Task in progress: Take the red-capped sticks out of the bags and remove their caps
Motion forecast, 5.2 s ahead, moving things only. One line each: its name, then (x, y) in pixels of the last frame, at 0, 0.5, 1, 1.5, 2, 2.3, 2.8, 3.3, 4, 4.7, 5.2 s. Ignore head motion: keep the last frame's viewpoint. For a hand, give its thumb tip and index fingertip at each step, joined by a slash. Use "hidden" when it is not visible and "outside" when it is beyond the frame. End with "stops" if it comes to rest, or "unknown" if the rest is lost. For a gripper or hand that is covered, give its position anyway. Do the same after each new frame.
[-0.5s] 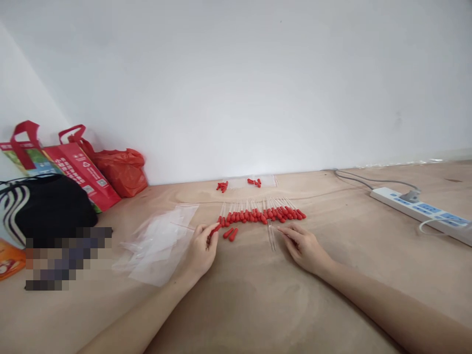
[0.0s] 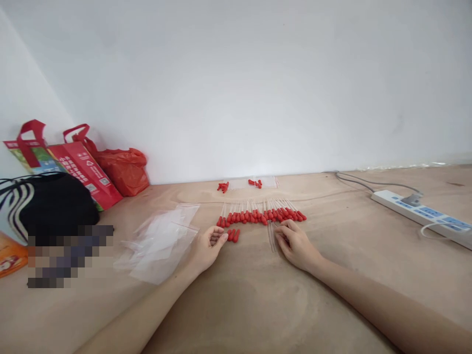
red cap: (219, 223) (219, 223) (221, 222) (229, 233) (252, 249) (254, 251) (253, 255) (248, 252) (241, 233) hidden hidden
clear stick: (223, 210) (223, 210) (223, 210) (247, 229) (264, 248) (264, 250) (264, 255) (265, 254) (280, 236) hidden hidden
left hand: (227, 235)/(225, 235) (227, 242)/(225, 236) (222, 220)/(217, 226) (231, 237)/(232, 238) (249, 253)/(253, 249) (253, 253)/(258, 251) (249, 254)/(253, 260) (243, 251)/(249, 255) (240, 234)/(244, 236) (252, 237)/(251, 233) (255, 238)/(251, 237)
right hand: (280, 235)/(275, 236) (274, 242)/(272, 238) (276, 240)/(273, 235) (277, 240)/(276, 219) (271, 251)/(268, 251) (271, 251)/(271, 254) (272, 254)/(277, 261) (279, 254)/(283, 260) (290, 232)/(285, 233) (277, 245)/(277, 236) (277, 246)/(276, 235)

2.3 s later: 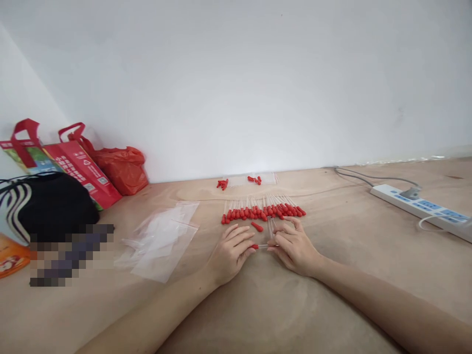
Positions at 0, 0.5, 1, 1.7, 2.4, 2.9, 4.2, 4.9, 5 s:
red cap: (254, 247) (253, 251) (248, 248) (240, 230) hidden hidden hidden hidden hidden
clear stick: (263, 246) (263, 250) (265, 250) (280, 232) hidden hidden hidden hidden hidden
clear stick: hidden hidden hidden hidden hidden hidden (266, 241) (266, 253) (266, 254)
left hand: (253, 249)/(257, 247) (249, 250)/(253, 255) (243, 247)/(248, 251) (239, 231)/(243, 232) (252, 233)/(250, 229) (254, 234)/(250, 233) (249, 251)/(253, 252) (258, 254)/(258, 254) (257, 256)/(257, 257)
right hand: (271, 246)/(270, 249) (271, 250)/(276, 256) (278, 249)/(282, 255) (289, 228)/(284, 228) (276, 240)/(276, 232) (276, 241)/(275, 230) (275, 249)/(266, 237) (274, 252)/(274, 253) (274, 254)/(274, 254)

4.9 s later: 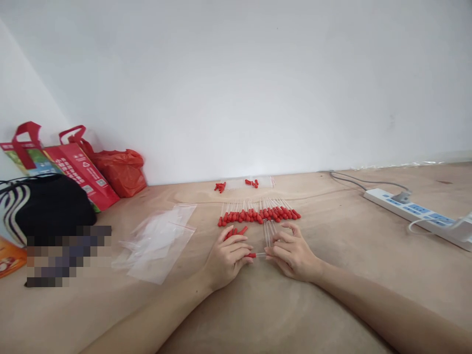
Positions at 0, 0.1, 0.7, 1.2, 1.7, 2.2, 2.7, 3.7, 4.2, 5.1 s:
red cap: (251, 256) (251, 256) (251, 257) (225, 237) (218, 232) (219, 234) hidden hidden hidden hidden
clear stick: (261, 255) (261, 255) (261, 258) (282, 229) (279, 237) hidden hidden hidden hidden hidden
red cap: hidden hidden hidden hidden hidden hidden hidden (245, 245) (246, 249) (235, 250)
clear stick: hidden hidden hidden hidden hidden hidden hidden (258, 237) (257, 248) (265, 245)
left hand: (253, 255)/(253, 256) (252, 257)/(252, 259) (251, 259)/(252, 265) (222, 244)/(231, 236) (220, 230)/(216, 232) (217, 229)/(216, 234) (251, 222)/(252, 215) (237, 252)/(243, 252) (247, 255)/(251, 242) (238, 249)/(239, 255)
right hand: (269, 253)/(268, 254) (269, 255)/(269, 256) (270, 258)/(271, 260) (289, 233)/(284, 232) (285, 232)/(281, 235) (278, 236)/(277, 234) (281, 233)/(279, 231) (269, 245)/(263, 228) (263, 248)/(259, 246) (272, 247)/(270, 248)

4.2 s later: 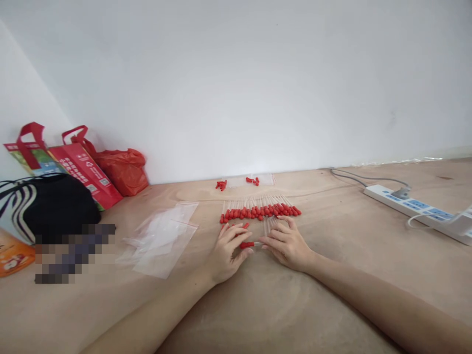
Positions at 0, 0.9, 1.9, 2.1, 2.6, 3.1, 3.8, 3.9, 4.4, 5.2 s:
red cap: (247, 245) (236, 246) (220, 232) (220, 232) hidden hidden hidden hidden hidden hidden
clear stick: (258, 244) (266, 242) (255, 233) (254, 234) (256, 233) (256, 233) (256, 233) (256, 233) hidden hidden
red cap: hidden hidden hidden hidden hidden hidden (230, 210) (234, 213) (248, 243) (250, 249)
clear stick: hidden hidden hidden hidden hidden hidden (240, 200) (246, 200) (260, 243) (258, 248)
left hand: (249, 251)/(252, 239) (239, 246)/(240, 251) (230, 230)/(227, 230) (228, 231)/(227, 231) (246, 226)/(243, 225) (243, 218)/(239, 215) (237, 208)/(235, 211) (236, 213)/(234, 215) (243, 245)/(243, 244) (249, 248)/(248, 251)
right hand: (264, 245)/(259, 243) (273, 243)/(271, 244) (251, 240)/(253, 232) (249, 243)/(252, 231) (284, 218)/(280, 218) (281, 221)/(277, 222) (279, 222)/(275, 223) (278, 222)/(273, 218) (258, 246)/(254, 236) (259, 248)/(257, 248)

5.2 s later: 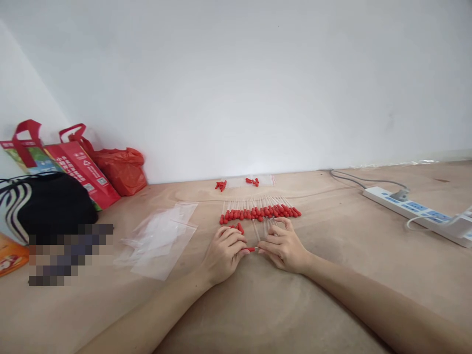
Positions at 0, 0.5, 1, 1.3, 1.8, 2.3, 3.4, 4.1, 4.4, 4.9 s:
red cap: (250, 250) (232, 241) (220, 225) (221, 231) (223, 233) hidden hidden hidden hidden hidden
clear stick: (258, 249) (266, 234) (279, 232) (274, 233) hidden hidden hidden hidden hidden hidden
red cap: hidden hidden hidden hidden hidden (223, 215) (241, 235) (245, 246) (247, 249) (230, 240)
clear stick: hidden hidden hidden hidden hidden hidden (257, 227) (256, 245) (256, 249) (261, 237)
left hand: (249, 249)/(248, 253) (226, 241)/(231, 241) (222, 226)/(220, 225) (226, 228)/(226, 231) (224, 227)/(224, 228) (229, 219)/(226, 215) (236, 238)/(241, 236) (250, 253)/(253, 243) (250, 250)/(248, 254) (230, 240)/(233, 242)
right hand: (260, 249)/(258, 249) (275, 236)/(268, 234) (278, 223)/(277, 227) (274, 226)/(272, 228) (264, 236)/(263, 230) (264, 238)/(264, 231) (268, 239)/(270, 217) (262, 247)/(257, 245) (262, 249)/(261, 250) (271, 240)/(266, 238)

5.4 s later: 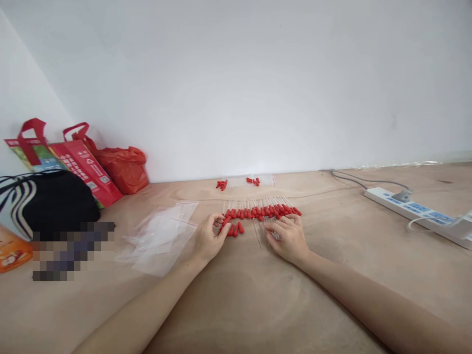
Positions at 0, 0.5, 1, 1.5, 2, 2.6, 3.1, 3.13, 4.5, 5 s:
red cap: hidden hidden (228, 211) (227, 207) (251, 240) (251, 249) (253, 251) (252, 251) (177, 227) (207, 222)
clear stick: hidden hidden hidden (236, 200) (263, 239) (259, 249) (261, 251) (261, 251) (268, 231) hidden
left hand: (226, 224)/(224, 220) (237, 229)/(232, 228) (237, 214)/(229, 214) (233, 209)/(230, 212) (247, 243)/(247, 241) (252, 251)/(253, 251) (253, 253)/(252, 255) (253, 253)/(252, 256) (178, 227)/(177, 223) (217, 217)/(213, 219)
right hand: (270, 230)/(267, 232) (257, 241)/(259, 235) (265, 232)/(264, 230) (276, 224)/(274, 219) (263, 243)/(260, 236) (263, 249)/(262, 249) (264, 251)/(265, 250) (265, 251)/(265, 250) (268, 229)/(265, 232) (256, 239)/(257, 233)

